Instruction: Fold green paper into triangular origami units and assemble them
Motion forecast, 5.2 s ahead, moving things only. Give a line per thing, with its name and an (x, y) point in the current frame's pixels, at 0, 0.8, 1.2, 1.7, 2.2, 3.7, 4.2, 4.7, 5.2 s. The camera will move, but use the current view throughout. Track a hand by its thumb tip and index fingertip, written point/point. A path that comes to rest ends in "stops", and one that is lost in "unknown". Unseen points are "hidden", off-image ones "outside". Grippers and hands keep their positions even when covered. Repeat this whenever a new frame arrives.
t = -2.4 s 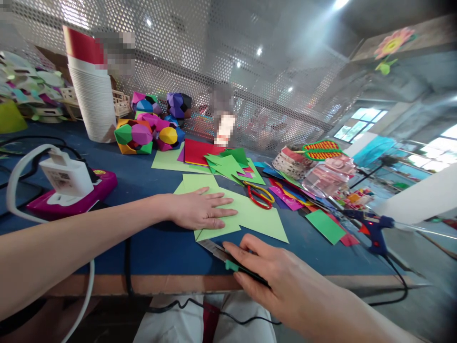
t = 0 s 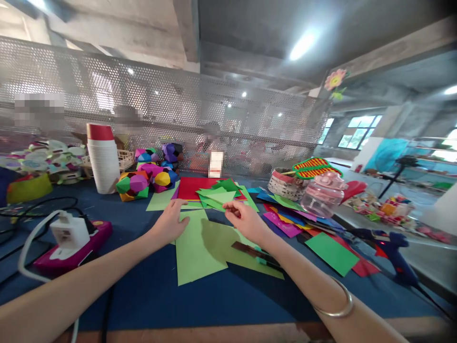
green and black utility knife: (264, 258) (264, 258) (267, 257) (276, 234) (286, 243) stops
light green paper with a pointed end: (196, 248) (196, 248) (196, 248) (196, 248) (196, 248) (195, 204) (197, 210) (195, 205) (198, 206)
left hand: (189, 217)/(189, 205) (195, 227)/(184, 209) (194, 227)/(183, 210) (195, 226)/(183, 212) (195, 227)/(182, 214) (202, 217)/(205, 199) (210, 228)/(212, 209) (207, 223)/(204, 205) (208, 221)/(206, 210)
right hand: (226, 212)/(222, 209) (226, 230)/(224, 229) (271, 269)/(261, 246) (269, 232)/(267, 220) (199, 294)/(196, 237) (223, 225)/(233, 233) (221, 223)/(234, 232) (218, 228)/(221, 217) (220, 225)/(229, 233)

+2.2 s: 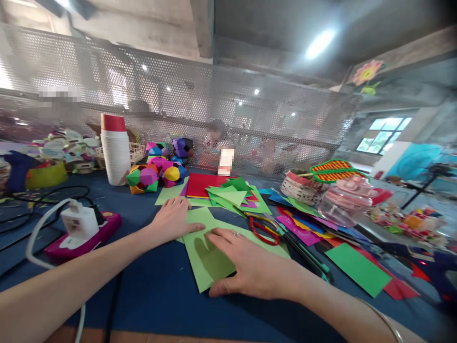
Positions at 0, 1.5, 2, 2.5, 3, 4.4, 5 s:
light green paper with a pointed end: (204, 248) (206, 201) (208, 208) (206, 202) (209, 204) (209, 203) (203, 194)
left hand: (204, 225)/(191, 211) (214, 216)/(217, 197) (223, 229)/(223, 208) (219, 223)/(215, 203) (220, 221)/(217, 209) (220, 216)/(217, 213) (210, 207)/(206, 202)
right hand: (209, 302)/(205, 237) (237, 227)/(247, 236) (234, 224)/(248, 235) (231, 230)/(234, 217) (233, 226)/(241, 236) (231, 227)/(238, 237) (235, 225)/(242, 239)

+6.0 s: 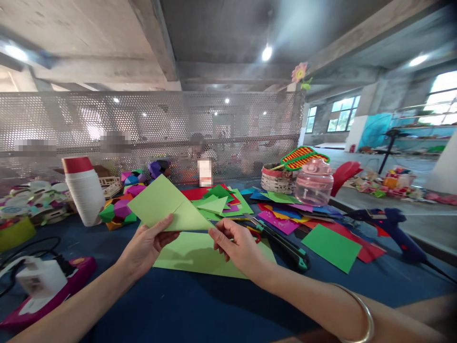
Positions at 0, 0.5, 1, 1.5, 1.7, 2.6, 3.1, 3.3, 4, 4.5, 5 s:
light green paper with a pointed end: (167, 207) (168, 207) (169, 208) (174, 214) (181, 218) (195, 216) (194, 215) (193, 216) (190, 220) stops
left hand: (174, 219)/(172, 215) (177, 219)/(174, 216) (177, 218)/(174, 217) (181, 223)/(180, 221) (189, 230)/(191, 228) (194, 235)/(200, 239) (194, 235)/(199, 240) (197, 237)/(200, 245) (198, 243)/(200, 246) (206, 257)/(201, 262) (201, 247)/(202, 263)
right hand: (209, 228)/(215, 240) (212, 228)/(216, 245) (212, 230)/(215, 248) (217, 221)/(221, 242) (209, 228)/(221, 246) (211, 229)/(215, 239) (212, 228)/(219, 239) (212, 228)/(222, 240) (212, 230)/(224, 241) stops

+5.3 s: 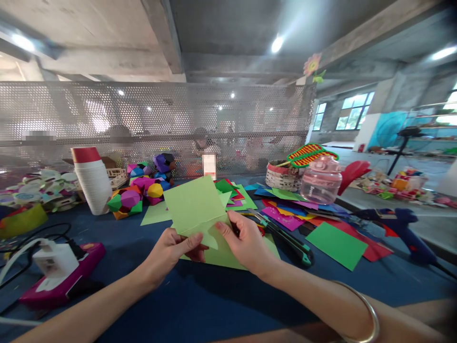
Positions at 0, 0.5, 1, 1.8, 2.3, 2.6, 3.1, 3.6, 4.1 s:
light green paper with a pointed end: (197, 210) (199, 208) (201, 214) (197, 214) (197, 215) (199, 214) (201, 211) (204, 208) (208, 207)
left hand: (207, 234)/(206, 252) (195, 224)/(196, 255) (220, 244)/(213, 273) (220, 244)/(209, 276) (228, 254)/(220, 287) (233, 266)/(228, 298) (238, 273)/(243, 297) (234, 278)/(229, 302) (207, 227)/(204, 250)
right hand: (216, 222)/(226, 233) (215, 220)/(226, 232) (213, 221)/(217, 230) (211, 223)/(210, 228) (210, 223)/(210, 230) (210, 222)/(210, 231) (213, 219)/(216, 230) (213, 219)/(209, 222) (215, 216)/(211, 217)

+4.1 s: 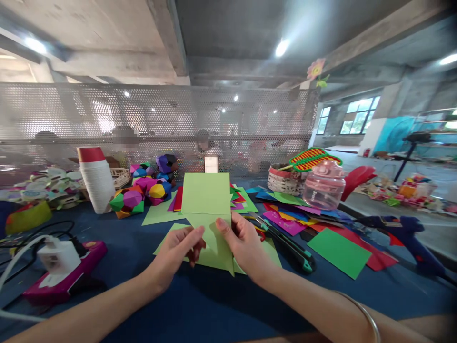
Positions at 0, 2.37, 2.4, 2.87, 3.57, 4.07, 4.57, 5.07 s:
light green paper with a pointed end: (208, 210) (205, 212) (206, 211) (205, 217) (204, 222) (205, 222) (198, 236) (201, 246)
right hand: (216, 219)/(212, 220) (216, 225)/(218, 235) (217, 224)/(220, 235) (215, 223)/(224, 237) (223, 215)/(225, 237) (223, 218)/(241, 237) (214, 237)/(226, 256) (216, 230)/(205, 231)

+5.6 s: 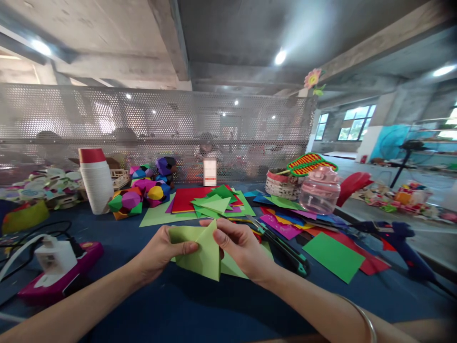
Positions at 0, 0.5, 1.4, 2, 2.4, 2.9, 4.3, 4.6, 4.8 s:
green and black utility knife: (282, 247) (282, 247) (282, 247) (282, 247) (282, 247) (282, 247) (282, 247) (272, 238) (263, 232)
light green paper with a pointed end: (199, 248) (197, 246) (199, 253) (203, 248) (204, 250) (206, 260) (210, 286) stops
left hand: (199, 246)/(202, 240) (205, 244)/(202, 239) (212, 250)/(212, 239) (218, 271)/(211, 293) (217, 276)/(210, 299) (218, 333)/outside (216, 299)/(218, 280) (216, 300)/(220, 278) (216, 300)/(216, 280)
right hand: (212, 231)/(209, 244) (215, 223)/(222, 240) (220, 224)/(225, 235) (223, 219)/(224, 229) (223, 219)/(223, 227) (217, 231)/(218, 235) (251, 222)/(251, 227) (242, 231)/(247, 228) (265, 234)/(267, 228)

